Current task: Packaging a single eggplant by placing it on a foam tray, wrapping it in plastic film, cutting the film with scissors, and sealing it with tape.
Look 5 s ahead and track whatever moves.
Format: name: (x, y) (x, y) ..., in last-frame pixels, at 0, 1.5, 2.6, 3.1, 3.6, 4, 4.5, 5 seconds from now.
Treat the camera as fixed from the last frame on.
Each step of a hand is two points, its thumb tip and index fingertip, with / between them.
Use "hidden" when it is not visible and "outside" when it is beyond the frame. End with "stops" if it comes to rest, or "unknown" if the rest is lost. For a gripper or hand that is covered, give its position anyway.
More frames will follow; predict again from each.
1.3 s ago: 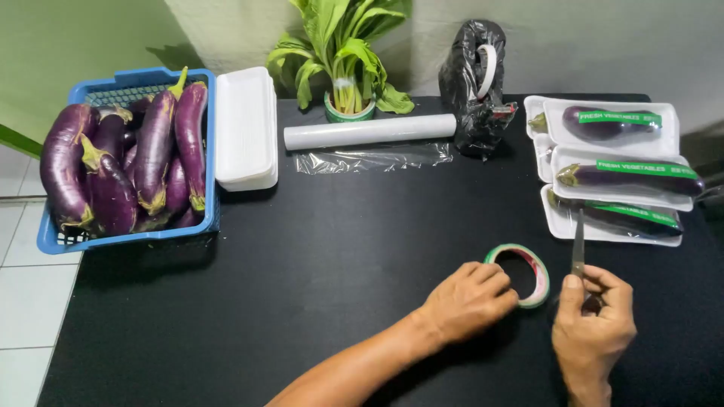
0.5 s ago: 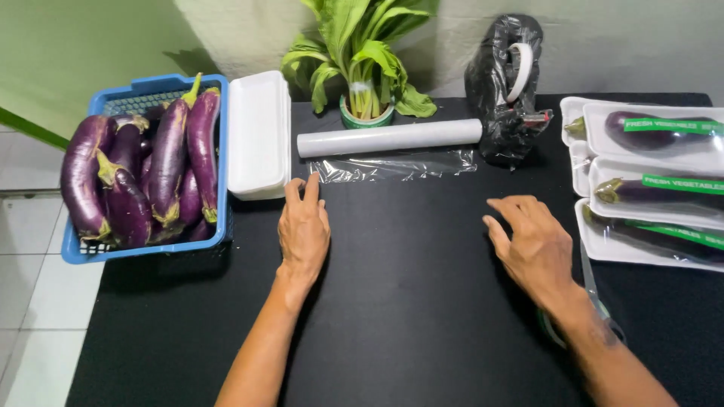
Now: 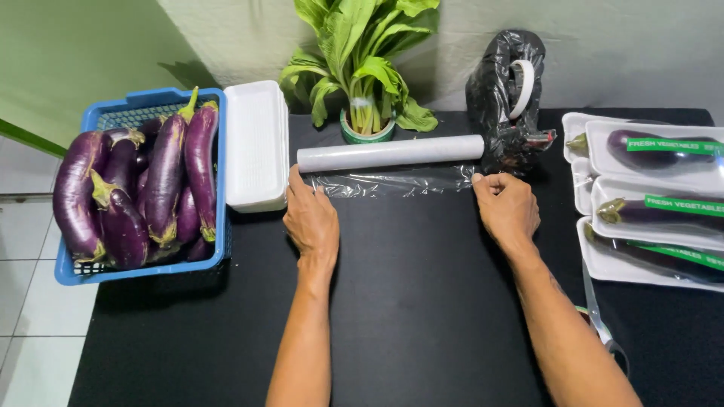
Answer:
roll of plastic film: (390, 154) (391, 212) (464, 290) (399, 240) (398, 283) (400, 341) outside (406, 406)
left hand: (319, 192)/(295, 166) (298, 187)/(303, 182) (234, 253)/(243, 246) (278, 235)/(290, 236) (296, 355)/(303, 354) (300, 406)/(307, 405) outside outside
right hand: (477, 181)/(480, 187) (494, 163)/(492, 162) outside (545, 225)/(545, 226) (517, 368)/(515, 366) outside outside outside

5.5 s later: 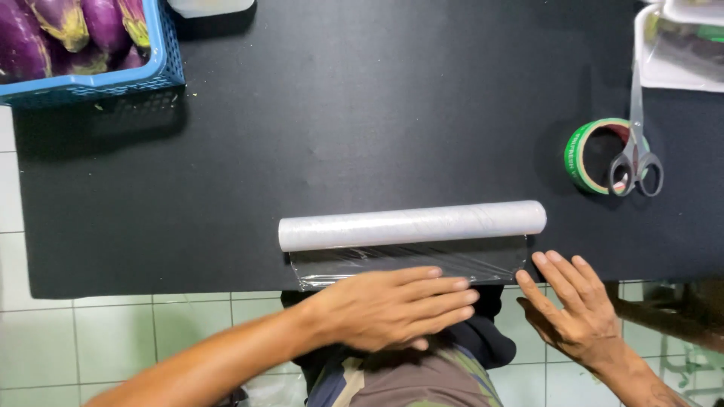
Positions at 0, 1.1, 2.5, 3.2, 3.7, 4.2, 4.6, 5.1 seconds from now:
roll of plastic film: (412, 225) (409, 136) (401, 75) (398, 43) (401, 41) (400, 27) outside outside
left hand: (431, 349)/(470, 310) (429, 338)/(482, 281) (430, 242)/(465, 175) (409, 209)/(444, 147) (411, 210)/(444, 142) (412, 166)/(426, 112) (409, 167)/(443, 99) (408, 121)/(437, 50)
right hand: (522, 300)/(518, 274) (386, 86)/(411, 32) outside (364, 14)/outside outside (388, 28)/outside outside outside

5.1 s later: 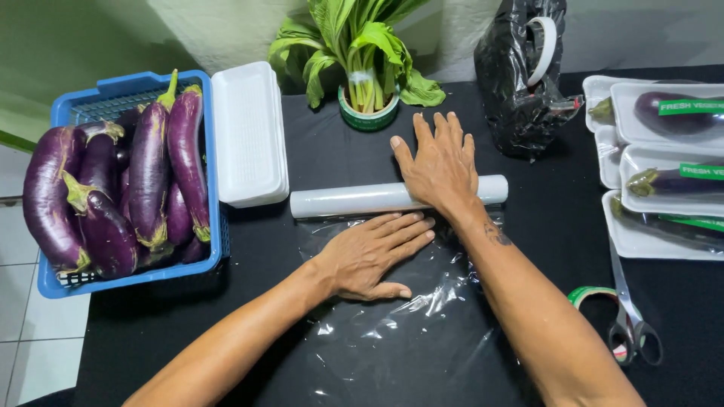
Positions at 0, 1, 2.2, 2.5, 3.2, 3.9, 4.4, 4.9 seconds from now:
roll of plastic film: (399, 197) (396, 159) (393, 136) stops
left hand: (413, 296)/(434, 235) (413, 245)/(431, 186) (409, 248)/(427, 189) (412, 255)/(428, 191) (386, 220)/(365, 167) (368, 329)/(338, 275) (362, 370)/(331, 313) (367, 378)/(331, 315)
right hand: (395, 141)/(418, 121) (404, 101)/(427, 74) (432, 56)/(425, 52) (421, 159)/(415, 143) (408, 186)/(419, 153) (467, 341)/(485, 281) (473, 392)/(501, 329) (478, 393)/(503, 332)

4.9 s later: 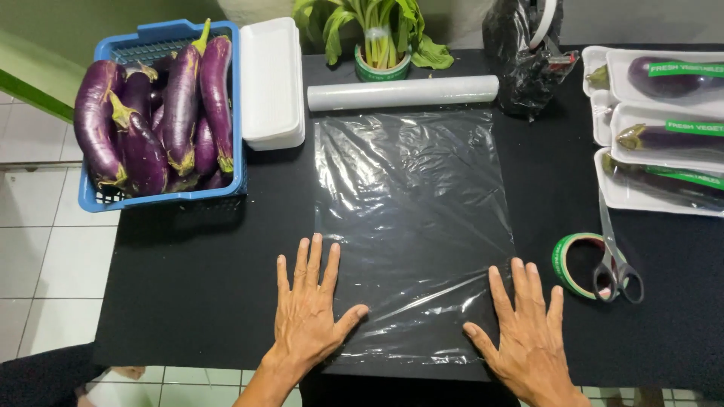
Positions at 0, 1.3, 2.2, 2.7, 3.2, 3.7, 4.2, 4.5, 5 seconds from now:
curved purple eggplant: (94, 124) (88, 104) (174, 196) (256, 284) (289, 249) (240, 258) (241, 250) (241, 263) (238, 302)
white foam tray: (270, 79) (264, 75) (285, 278) (236, 283) (251, 265) (240, 272) (243, 258) (238, 260) (235, 294)
left hand: (367, 304)/(336, 244) (107, 124)/(70, 111) (174, 228)/(167, 204) (235, 286)/(248, 263) (220, 268)/(193, 235) (213, 267)/(191, 247) (257, 266)/(208, 227) (265, 303)/(199, 261) (231, 347)/(189, 287)
right hand: (468, 326)/(494, 269) (291, 103)/(311, 98) (330, 308)/(330, 284) (280, 312)/(273, 268) (300, 293)/(324, 268) (250, 296)/(270, 263) (346, 297)/(340, 299) (325, 370)/(330, 360) (338, 351)/(345, 353)

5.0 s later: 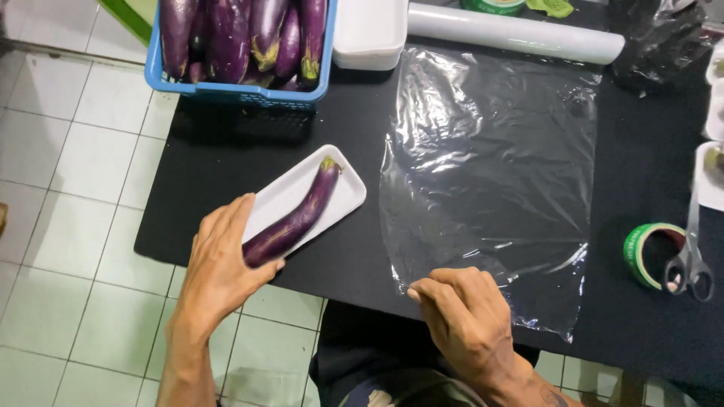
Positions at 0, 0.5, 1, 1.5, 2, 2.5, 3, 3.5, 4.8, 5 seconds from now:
curved purple eggplant: (300, 222) (487, 219) (524, 195) stops
white foam tray: (297, 213) (490, 210) (535, 182) stops
left hand: (282, 265)/(249, 196) (418, 241)/(450, 170) (377, 192)/(398, 183) (405, 211)/(406, 216) (408, 204)/(407, 215) (411, 208)/(415, 216) (415, 211)/(412, 227) (423, 214)/(421, 226) (385, 226)/(375, 238) (383, 234)/(372, 244)
right hand: (417, 285)/(422, 289) (437, 286)/(440, 295) (421, 279)/(423, 297) (592, 256)/(617, 235) (583, 221)/(574, 225) (594, 228)/(578, 234) (599, 231)/(589, 241) (594, 229)/(587, 239) (589, 256)/(581, 270) (586, 265)/(587, 273)

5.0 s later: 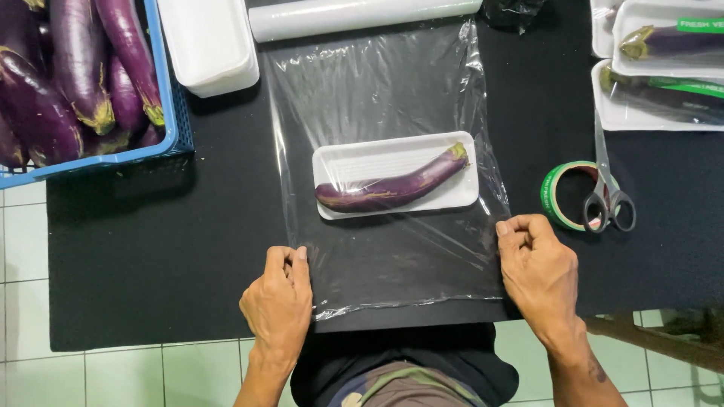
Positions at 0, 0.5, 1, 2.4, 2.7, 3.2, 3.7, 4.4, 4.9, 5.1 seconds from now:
scissors: (603, 179) (603, 179) (603, 179) (603, 179) (603, 179) (603, 179) (601, 153) (590, 174) (551, 131) (544, 123)
curved purple eggplant: (394, 190) (394, 190) (393, 182) hidden (373, 76) (395, 181) (390, 189) stops
white foam tray: (396, 175) (396, 175) (396, 171) (392, 103) (394, 107) (395, 180) (389, 186) stops
left hand: (299, 253)/(293, 267) (301, 250)/(286, 236) (369, 223)/(355, 147) (323, 148)/(327, 67) (304, 130)/(328, 71) (320, 212)/(352, 187) (353, 165)/(353, 117) (371, 41)/(374, 4) stops
right hand: (503, 227)/(509, 233) (520, 240)/(537, 217) (437, 219)/(436, 138) (467, 137)/(456, 96) (480, 125)/(457, 90) (476, 155)/(458, 149) (610, 170)/(615, 149) (606, 202)/(580, 181) (556, 155)/(534, 163) (554, 151)/(528, 157)

